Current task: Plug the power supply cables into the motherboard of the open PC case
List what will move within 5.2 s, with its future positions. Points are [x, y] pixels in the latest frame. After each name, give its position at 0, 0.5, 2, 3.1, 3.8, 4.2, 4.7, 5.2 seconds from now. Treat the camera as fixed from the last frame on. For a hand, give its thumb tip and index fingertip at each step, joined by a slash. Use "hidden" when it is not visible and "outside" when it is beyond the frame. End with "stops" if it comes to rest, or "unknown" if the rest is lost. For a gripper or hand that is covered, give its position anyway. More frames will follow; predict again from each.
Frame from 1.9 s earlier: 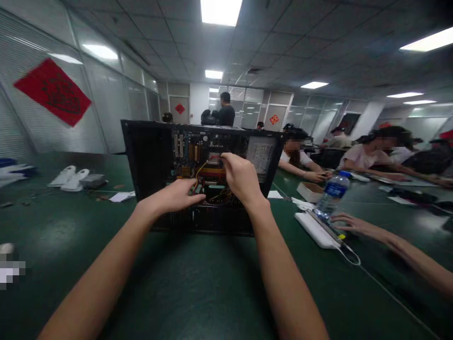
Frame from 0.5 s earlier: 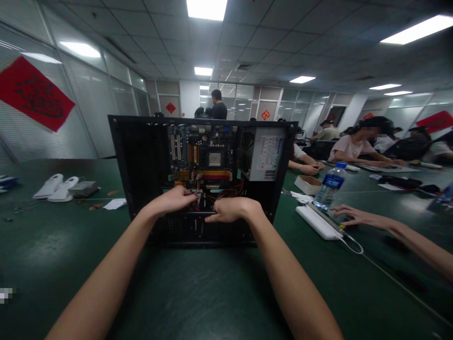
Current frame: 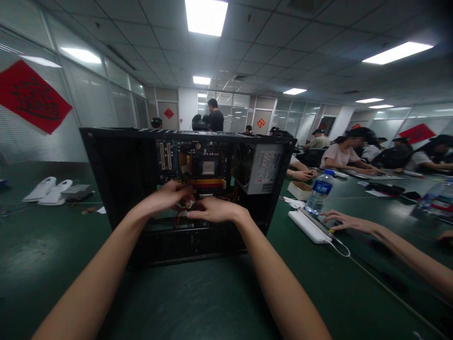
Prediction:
multicolored power supply cable bundle: [191, 201] [184, 204] [206, 190] [197, 193] [207, 206] [206, 207] [206, 207] [209, 205]
left hand: [196, 190]/[191, 202] [168, 207]/[175, 200] [200, 180]/[200, 175] [195, 182]/[201, 184] [203, 199]/[200, 207] [203, 200]/[199, 207] [201, 200]/[197, 205] [205, 198]/[199, 199]
right hand: [187, 219]/[193, 220] [197, 218]/[192, 220] [206, 173]/[201, 164] [205, 182]/[193, 169] [218, 197]/[213, 191] stops

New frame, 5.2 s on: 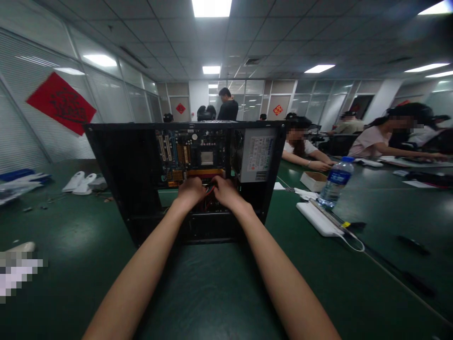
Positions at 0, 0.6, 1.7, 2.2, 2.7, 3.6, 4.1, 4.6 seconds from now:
left hand: [205, 188]/[200, 189] [207, 197]/[201, 206] [202, 194]/[198, 198] [203, 196]/[200, 200] [205, 197]/[201, 199] stops

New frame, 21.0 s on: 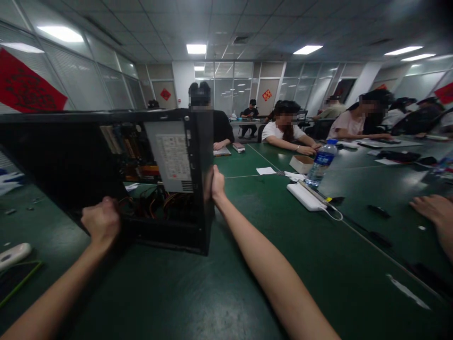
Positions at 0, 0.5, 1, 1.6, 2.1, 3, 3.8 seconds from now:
black open PC case: [127, 179] [207, 170] [204, 169] [199, 166] stops
multicolored power supply cable bundle: [157, 202] [157, 202] [218, 185] [203, 185] [199, 182] [206, 187] [221, 183]
left hand: [107, 202]/[113, 213] [200, 202]/[193, 206] [208, 188]/[206, 185] [205, 168]/[201, 177] [189, 149]/[184, 170] [204, 185]/[199, 194] [205, 183]/[204, 178]

